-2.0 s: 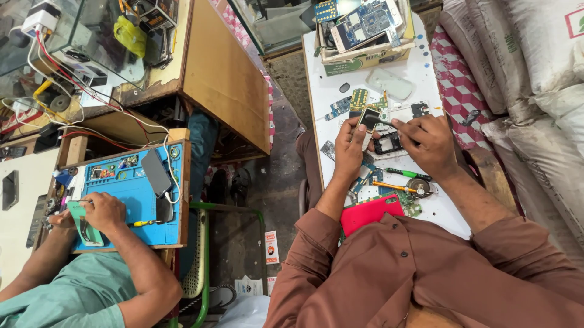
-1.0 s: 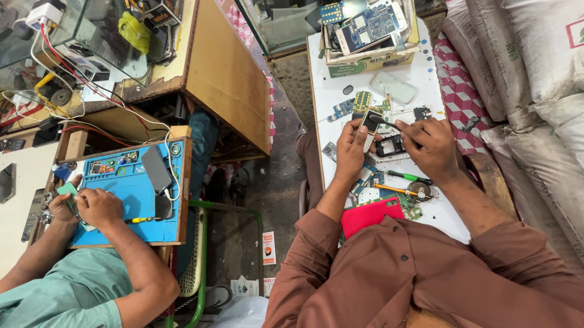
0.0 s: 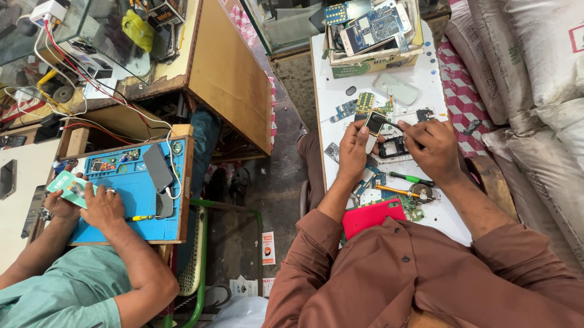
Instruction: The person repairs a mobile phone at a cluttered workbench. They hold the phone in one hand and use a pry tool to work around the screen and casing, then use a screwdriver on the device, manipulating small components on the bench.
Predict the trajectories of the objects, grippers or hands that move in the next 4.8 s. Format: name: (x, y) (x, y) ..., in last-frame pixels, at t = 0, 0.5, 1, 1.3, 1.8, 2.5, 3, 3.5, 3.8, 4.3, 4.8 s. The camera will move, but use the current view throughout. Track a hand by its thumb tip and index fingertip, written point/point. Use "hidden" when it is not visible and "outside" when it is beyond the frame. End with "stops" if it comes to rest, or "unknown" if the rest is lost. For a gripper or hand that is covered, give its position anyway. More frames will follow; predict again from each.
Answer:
small phone board with screen: (372, 129) (378, 124) (379, 126) (382, 128) (402, 107) (419, 101) (421, 101) (455, 90) (461, 90) (462, 96) (455, 104)
black and white toothbrush: (406, 131) (414, 128) (413, 130) (416, 131) (441, 110) (456, 104) (459, 103) (495, 96) (504, 93) (508, 98) (503, 105)
left hand: (366, 123)/(375, 119) (375, 120)/(380, 116) (378, 122)/(381, 117) (381, 124)/(384, 118) (401, 104)/(405, 99) (413, 93)/(421, 90) (412, 91)/(423, 88) (446, 82)/(456, 80) (454, 79)/(462, 78) (453, 87)/(462, 84) (446, 94)/(455, 92)
right hand: (404, 138)/(398, 125) (410, 133)/(403, 121) (410, 136)/(403, 124) (413, 138)/(406, 125) (438, 117)/(431, 103) (454, 112)/(446, 97) (457, 109)/(450, 95) (495, 103)/(490, 87) (503, 101)/(498, 83) (504, 107)/(499, 90) (500, 112)/(494, 96)

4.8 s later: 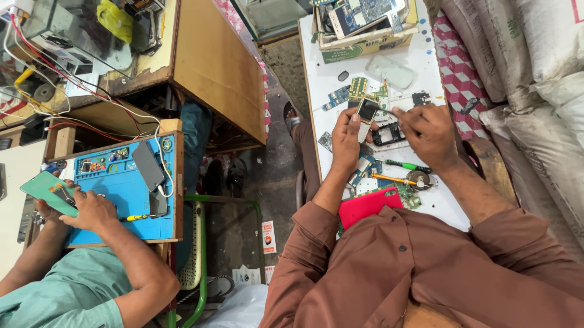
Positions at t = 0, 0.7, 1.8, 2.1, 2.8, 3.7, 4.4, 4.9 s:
small phone board with screen: (366, 117) (361, 126) (356, 93) (358, 85) (353, 86) (383, 103) (420, 127) (408, 133)
black and white toothbrush: (402, 118) (397, 133) (408, 84) (414, 75) (427, 93) (427, 80) (469, 99) (449, 104)
left hand: (357, 109)/(367, 106) (364, 124)/(364, 117) (354, 88)/(357, 85) (356, 89)/(356, 79) (353, 96)/(350, 81) (381, 116)/(376, 96) (302, 247)/(281, 223) (293, 244)/(277, 225)
right hand: (402, 122)/(393, 110) (391, 135)/(388, 130) (418, 95)/(410, 75) (416, 83)/(417, 67) (413, 85)/(414, 76) (392, 100)/(389, 97) (431, 118)/(429, 116) (414, 121)/(411, 118)

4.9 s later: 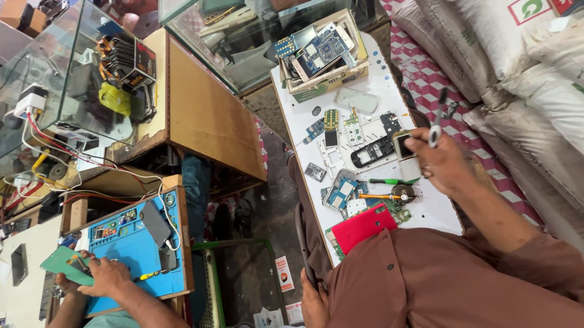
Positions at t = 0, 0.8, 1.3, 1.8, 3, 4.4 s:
small phone board with screen: (407, 153) (378, 160) (378, 161) (375, 160) (374, 162) (360, 153)
black and white toothbrush: (438, 121) (404, 134) (406, 136) (402, 135) (402, 137) (386, 131)
left hand: (319, 279)/(300, 262) (318, 275)/(300, 257) (318, 279)/(300, 262) (315, 279)/(300, 262) (314, 280)/(300, 265) (170, 220)/(170, 217)
right hand: (410, 142)/(407, 140) (377, 149)/(373, 143) (377, 150)/(372, 146) (375, 151)/(371, 148) (375, 153)/(372, 150) (362, 146)/(359, 145)

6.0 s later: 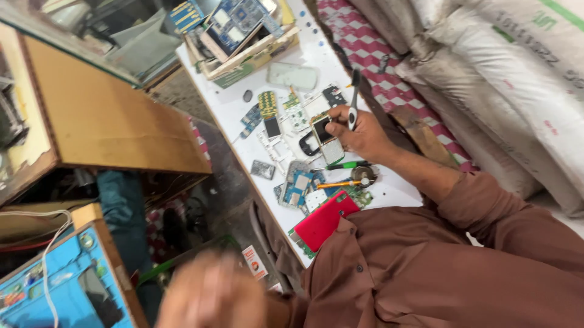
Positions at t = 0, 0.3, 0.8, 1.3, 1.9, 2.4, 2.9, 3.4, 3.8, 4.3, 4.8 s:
small phone board with screen: (326, 137) (308, 136) (307, 143) (289, 146) (288, 151) stops
black and white toothbrush: (353, 105) (339, 109) (345, 117) (328, 147) (320, 145) (317, 147) (320, 147) (321, 145) (317, 155) (319, 149) (316, 154)
left hand: (222, 238)/(200, 224) (305, 139)/(292, 118) (306, 145)/(293, 127) (289, 145)/(279, 130) (290, 152)/(279, 136) (286, 154)/(276, 139) (289, 157)/(278, 137) (287, 158)/(275, 142) (289, 159)/(279, 141) (283, 159)/(275, 146) (283, 159)/(275, 146)
right hand: (328, 128)/(324, 124) (313, 129)/(308, 123) (319, 132)/(316, 105) (318, 154)/(322, 117) (324, 145)/(308, 141) (319, 151)/(305, 145) (319, 153)/(308, 145) (320, 151)/(310, 143) (318, 157)/(308, 149) stops

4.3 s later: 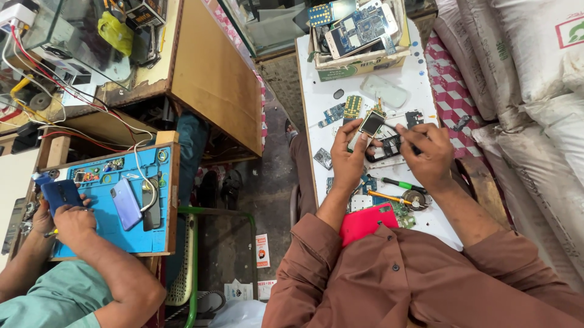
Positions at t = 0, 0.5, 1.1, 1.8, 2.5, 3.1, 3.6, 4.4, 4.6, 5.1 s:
black and white toothbrush: (405, 135) (400, 139) (404, 136) (402, 140) (388, 146) (393, 144) (390, 149) (399, 144) (402, 140) (399, 144)
right hand: (401, 142)/(396, 129) (401, 142)/(395, 129) (402, 141)/(398, 127) (398, 146)/(392, 133) (393, 150)/(387, 136) (394, 148)/(388, 135) (391, 150)/(388, 138) (393, 148)/(391, 137) stops

